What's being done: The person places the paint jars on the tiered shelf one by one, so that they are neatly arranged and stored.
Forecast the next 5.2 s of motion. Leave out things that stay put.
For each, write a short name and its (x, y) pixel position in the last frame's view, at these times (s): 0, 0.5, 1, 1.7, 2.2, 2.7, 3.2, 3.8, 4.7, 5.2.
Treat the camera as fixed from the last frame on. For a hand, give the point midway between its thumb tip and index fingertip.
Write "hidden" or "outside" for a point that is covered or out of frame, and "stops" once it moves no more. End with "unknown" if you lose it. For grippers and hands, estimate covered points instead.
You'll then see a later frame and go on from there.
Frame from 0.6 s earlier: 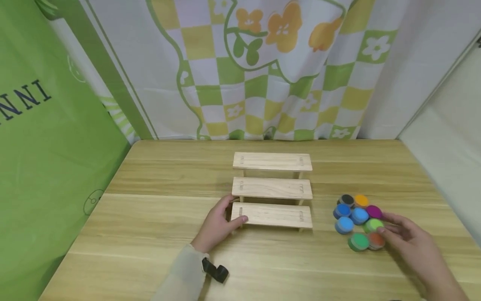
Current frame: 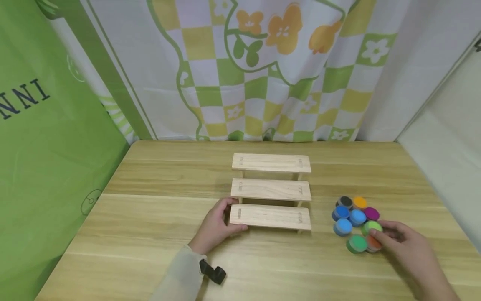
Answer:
lime green paint jar: (371, 228) (372, 228) (375, 226) (383, 221) (372, 216) (353, 209) (339, 198) (320, 184) (285, 169) (270, 163)
right hand: (375, 225) (373, 223) (376, 222) (384, 218) (373, 214) (355, 205) (341, 194) (323, 182) (287, 167) (272, 161)

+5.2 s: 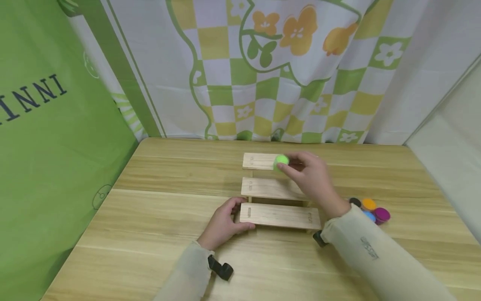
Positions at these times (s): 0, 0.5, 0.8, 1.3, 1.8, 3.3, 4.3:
lime green paint jar: (281, 162) (266, 160) (260, 160) (255, 157) stops
right hand: (283, 161) (268, 159) (263, 157) (257, 154) (256, 153) (278, 169) (308, 190)

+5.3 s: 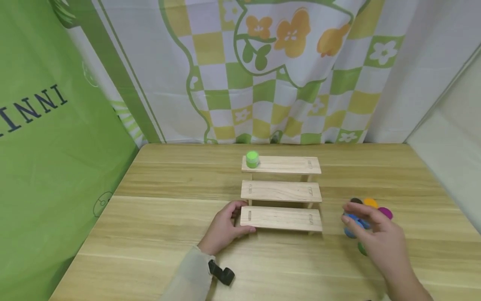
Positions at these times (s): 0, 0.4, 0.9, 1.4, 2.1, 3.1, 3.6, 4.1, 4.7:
reddish-brown paint jar: hidden hidden hidden hidden hidden (387, 246) (390, 244) (385, 234) (368, 222)
right hand: (345, 210) (357, 215) (369, 221) (374, 224) (375, 227) (384, 240) (388, 238) (385, 230) (367, 220)

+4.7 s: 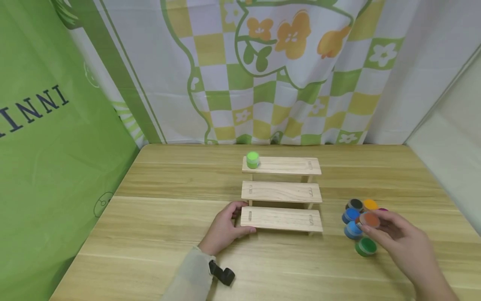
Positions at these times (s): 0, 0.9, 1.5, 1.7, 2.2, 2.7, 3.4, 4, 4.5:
reddish-brown paint jar: (368, 222) (332, 201) (317, 186) (313, 182) (306, 173) (298, 168) (288, 161) (286, 160) (284, 159)
right hand: (367, 220) (331, 199) (317, 186) (313, 182) (307, 173) (298, 168) (288, 162) (286, 160) (284, 159)

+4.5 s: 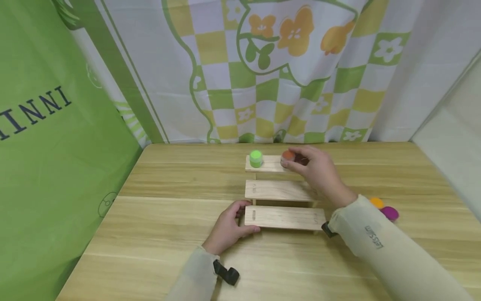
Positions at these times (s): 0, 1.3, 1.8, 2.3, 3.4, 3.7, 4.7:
right hand: (287, 158) (307, 165) (315, 172) (328, 177) (360, 198) (367, 201) (379, 207)

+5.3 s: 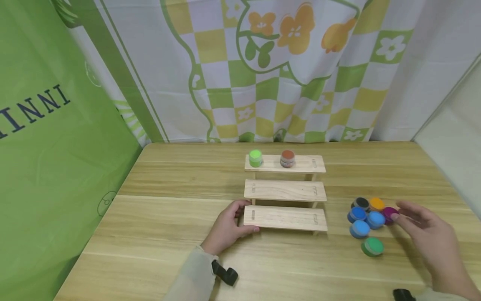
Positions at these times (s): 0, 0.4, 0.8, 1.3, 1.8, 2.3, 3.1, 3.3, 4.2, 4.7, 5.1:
magenta paint jar: (389, 216) (389, 216) (390, 215) (392, 215) (393, 214) (394, 211) (381, 196) (378, 194) (357, 177) (349, 170) (340, 165)
right hand: (394, 207) (392, 210) (391, 212) (391, 212) (392, 210) (395, 207) (384, 194) (381, 191) (361, 175) (352, 167) (342, 163)

